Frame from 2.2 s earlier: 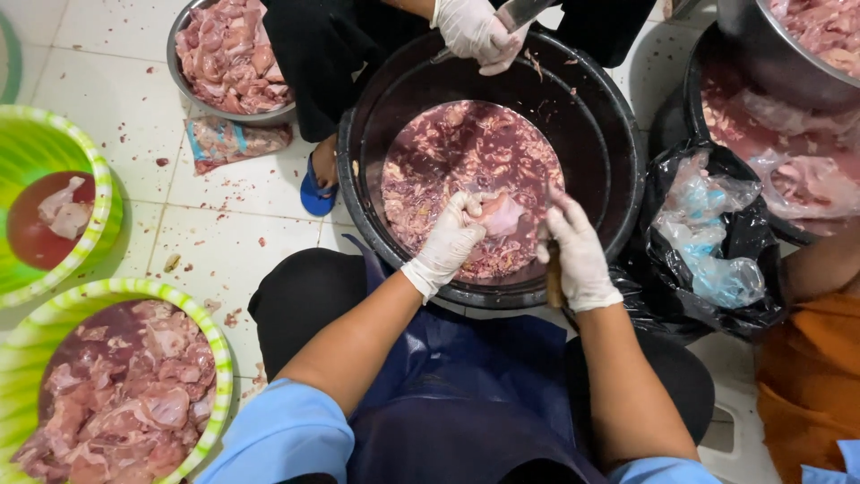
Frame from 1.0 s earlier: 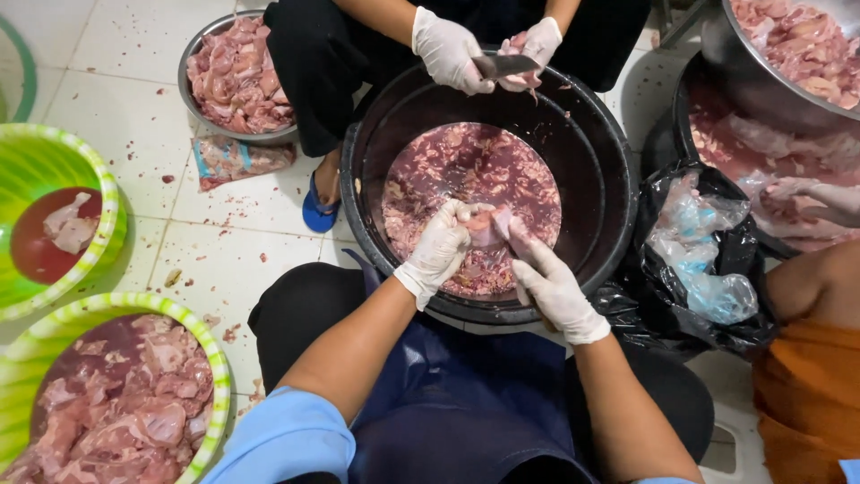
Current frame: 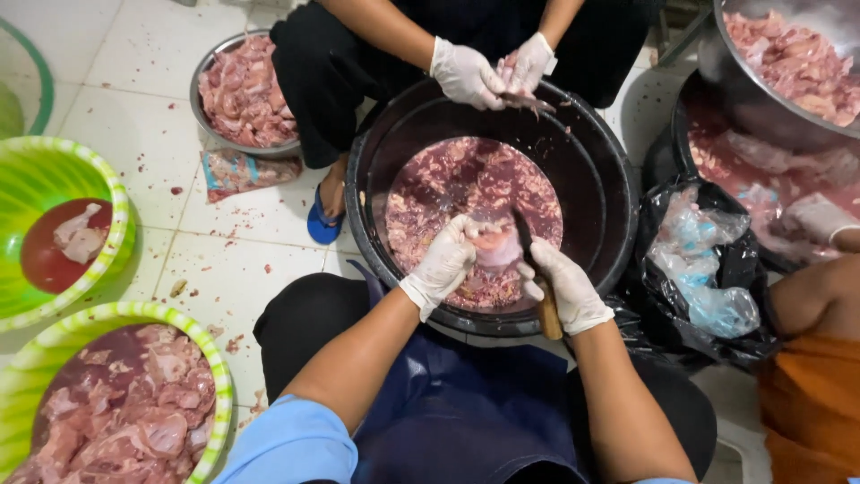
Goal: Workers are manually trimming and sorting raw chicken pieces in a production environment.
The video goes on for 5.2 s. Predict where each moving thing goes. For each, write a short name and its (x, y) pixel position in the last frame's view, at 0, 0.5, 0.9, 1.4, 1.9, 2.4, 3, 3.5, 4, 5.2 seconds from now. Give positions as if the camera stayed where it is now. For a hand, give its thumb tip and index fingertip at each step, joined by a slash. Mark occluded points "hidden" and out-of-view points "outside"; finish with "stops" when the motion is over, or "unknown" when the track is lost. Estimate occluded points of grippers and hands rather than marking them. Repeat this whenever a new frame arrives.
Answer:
wooden-handled knife: (533, 272) (541, 258) (564, 263) (551, 269) (539, 286) (541, 275) (669, 246) hidden hidden (618, 294)
raw chicken piece: (494, 243) (507, 245) (528, 249) (520, 250) (502, 236) (508, 243) (494, 235) (217, 240) (99, 247) hidden
left hand: (477, 262)/(472, 236) (496, 256)/(499, 227) (498, 266)/(504, 251) (506, 261)/(507, 253) (510, 256)/(505, 236) (492, 261)/(499, 243) (477, 235)/(474, 232) (237, 233)/(237, 229) (100, 245)/(97, 245) (257, 269)/(262, 245)
right hand: (531, 243)/(521, 228) (527, 233)/(522, 243) (557, 229)/(551, 245) (550, 230)/(546, 249) (527, 255)/(520, 241) (539, 250)/(529, 233) (682, 232)/(672, 226) (654, 256)/(648, 263) (636, 279)/(633, 274) (612, 307)/(621, 286)

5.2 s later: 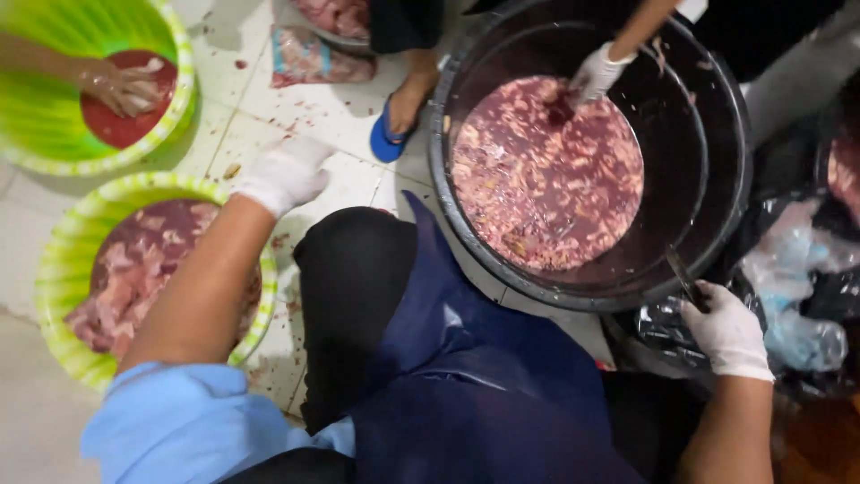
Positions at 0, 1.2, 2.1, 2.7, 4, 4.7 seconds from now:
wooden-handled knife: (693, 293) (754, 319) (738, 311) (735, 307) (697, 223) (668, 216)
raw chicken piece: hidden hidden hidden hidden (621, 210) (605, 203)
left hand: (325, 175)/(333, 150) (528, 187)/(514, 190) (520, 208)/(508, 179) (522, 223)/(522, 218) (624, 233)/(631, 195) (593, 218)/(597, 195)
right hand: (683, 305)/(698, 286) (738, 334)/(756, 304) (723, 327)/(736, 289) (720, 317)/(735, 280) (654, 213)/(672, 207) (648, 216)/(656, 209)

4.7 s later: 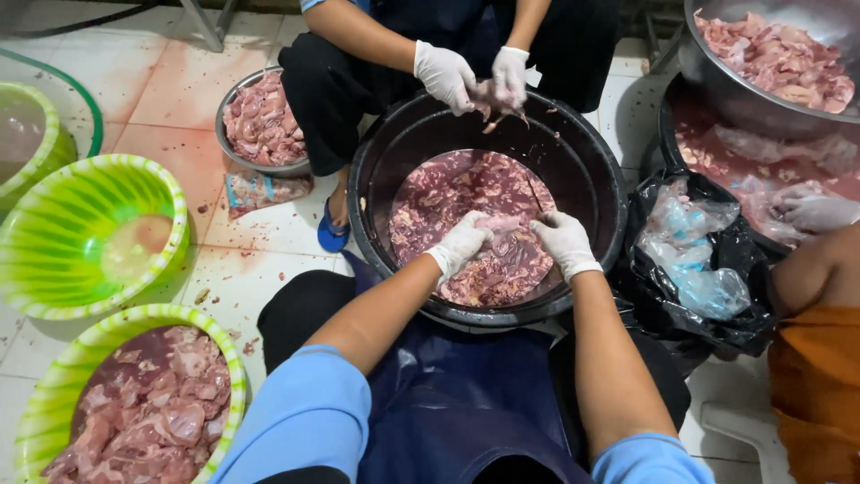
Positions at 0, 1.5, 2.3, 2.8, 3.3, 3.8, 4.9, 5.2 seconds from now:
wooden-handled knife: (543, 218) (525, 235) (519, 247) (506, 257) (522, 241) (537, 243) (525, 219) (539, 162)
raw chicken piece: (499, 225) (494, 225) (503, 218) (503, 221) (499, 228) (519, 229) (492, 215) (385, 166)
left hand: (492, 239)/(492, 221) (495, 216)/(495, 207) (483, 211)/(510, 200) (483, 211)/(513, 197) (499, 203)/(522, 223) (497, 232)/(497, 230) (496, 228)/(506, 222) (393, 200)/(398, 200)
right hand: (526, 222)/(535, 216) (506, 235)/(514, 223) (514, 252)/(518, 216) (504, 266)/(504, 231) (497, 239)/(503, 225) (523, 238)/(524, 234) (517, 184)/(523, 206) (532, 146)/(525, 134)

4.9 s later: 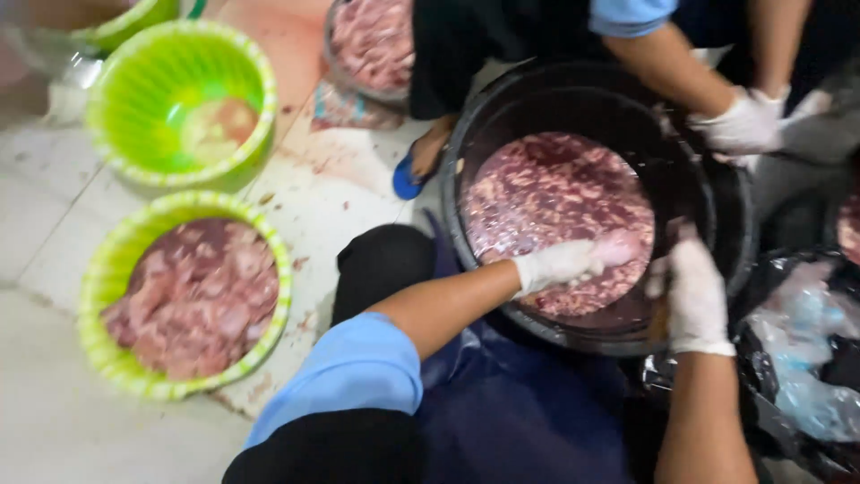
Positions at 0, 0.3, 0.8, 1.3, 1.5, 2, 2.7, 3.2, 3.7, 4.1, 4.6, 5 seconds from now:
wooden-handled knife: (668, 276) (743, 232) (710, 343) (659, 338) (644, 325) (640, 330) (662, 313) (709, 334) (576, 344) (576, 345) (570, 341) (659, 325)
raw chicken piece: (615, 247) (538, 163) (263, 197) (275, 227) (277, 254) (190, 169) (215, 115) (215, 115) hidden hidden hidden hidden
left hand: (613, 262)/(623, 256) (527, 202)/(533, 204) (280, 192)/(271, 197) (282, 224)/(281, 225) (289, 259)/(288, 259) (224, 183)/(191, 173) (426, 185)/(425, 170) (531, 296)/(531, 277) (533, 326)/(540, 303) (529, 323)/(530, 303) stops
right hand: (678, 233)/(671, 260) (756, 215)/(729, 186) (730, 324)/(717, 326) (666, 319)/(648, 318) (647, 313)/(629, 314) (645, 316)/(628, 316) (673, 300)/(653, 296) (712, 361)/(724, 312) (577, 368)/(577, 332) (566, 364)/(576, 337) (566, 362)/(574, 326) (633, 330)/(675, 298)

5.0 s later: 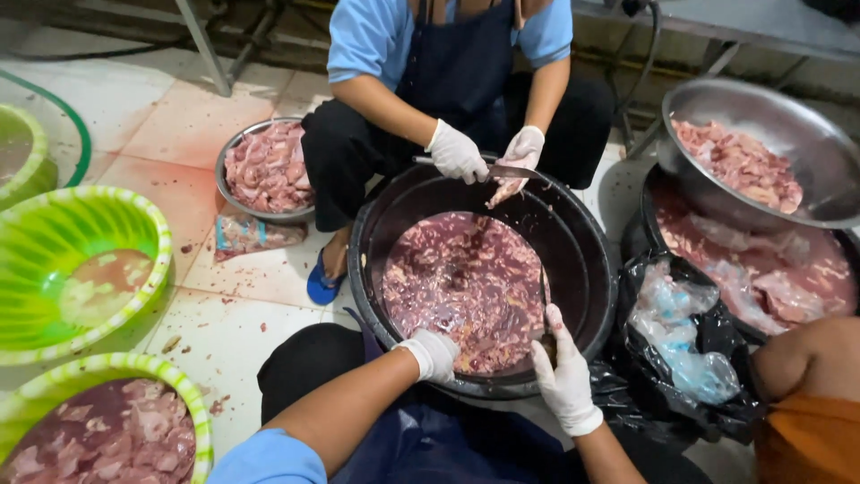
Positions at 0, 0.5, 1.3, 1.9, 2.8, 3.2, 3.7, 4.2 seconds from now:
wooden-handled knife: (548, 336) (493, 386) (495, 389) (497, 390) (498, 389) (507, 395) (656, 375) (637, 378)
left hand: (454, 372)/(451, 356) (460, 378)/(455, 361) (458, 378)/(454, 363) (459, 379)/(453, 365) (454, 376)/(458, 357) (449, 366)/(448, 348) (398, 339)/(393, 326) (438, 363)/(444, 357)
right hand: (532, 347)/(551, 311) (502, 407)/(498, 390) (507, 408)/(500, 389) (507, 408)/(502, 390) (507, 408)/(501, 385) (517, 409)/(505, 389) (643, 390)/(642, 355) (636, 396)/(634, 363)

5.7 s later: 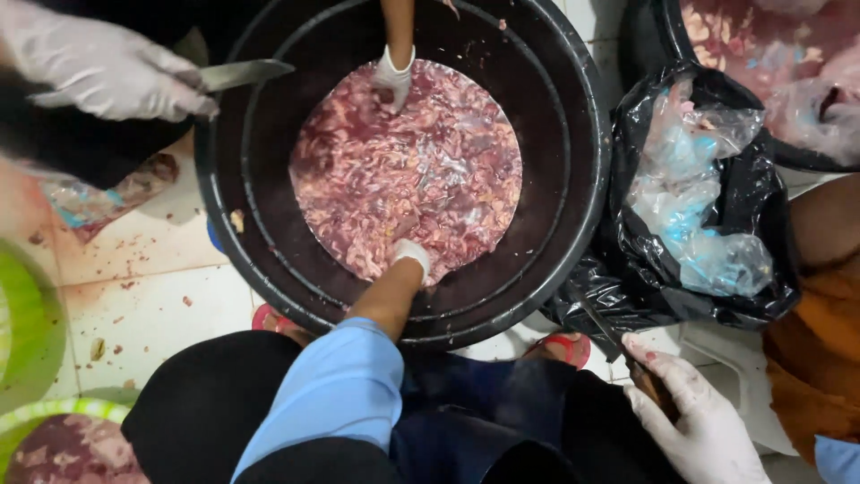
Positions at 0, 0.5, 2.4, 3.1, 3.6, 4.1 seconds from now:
wooden-handled knife: (632, 360) (559, 349) hidden (595, 286) (665, 298) (722, 332)
left hand: (436, 285)/(438, 258) (368, 246)/(376, 245) (378, 335)/(373, 288) (375, 330)/(380, 300) (352, 174)/(344, 181) (398, 135)/(375, 120)
right hand: (629, 400)/(630, 345) (564, 381)/(561, 328) outside (586, 309)/(609, 273) (659, 321)/(662, 302) (738, 331)/(710, 338)

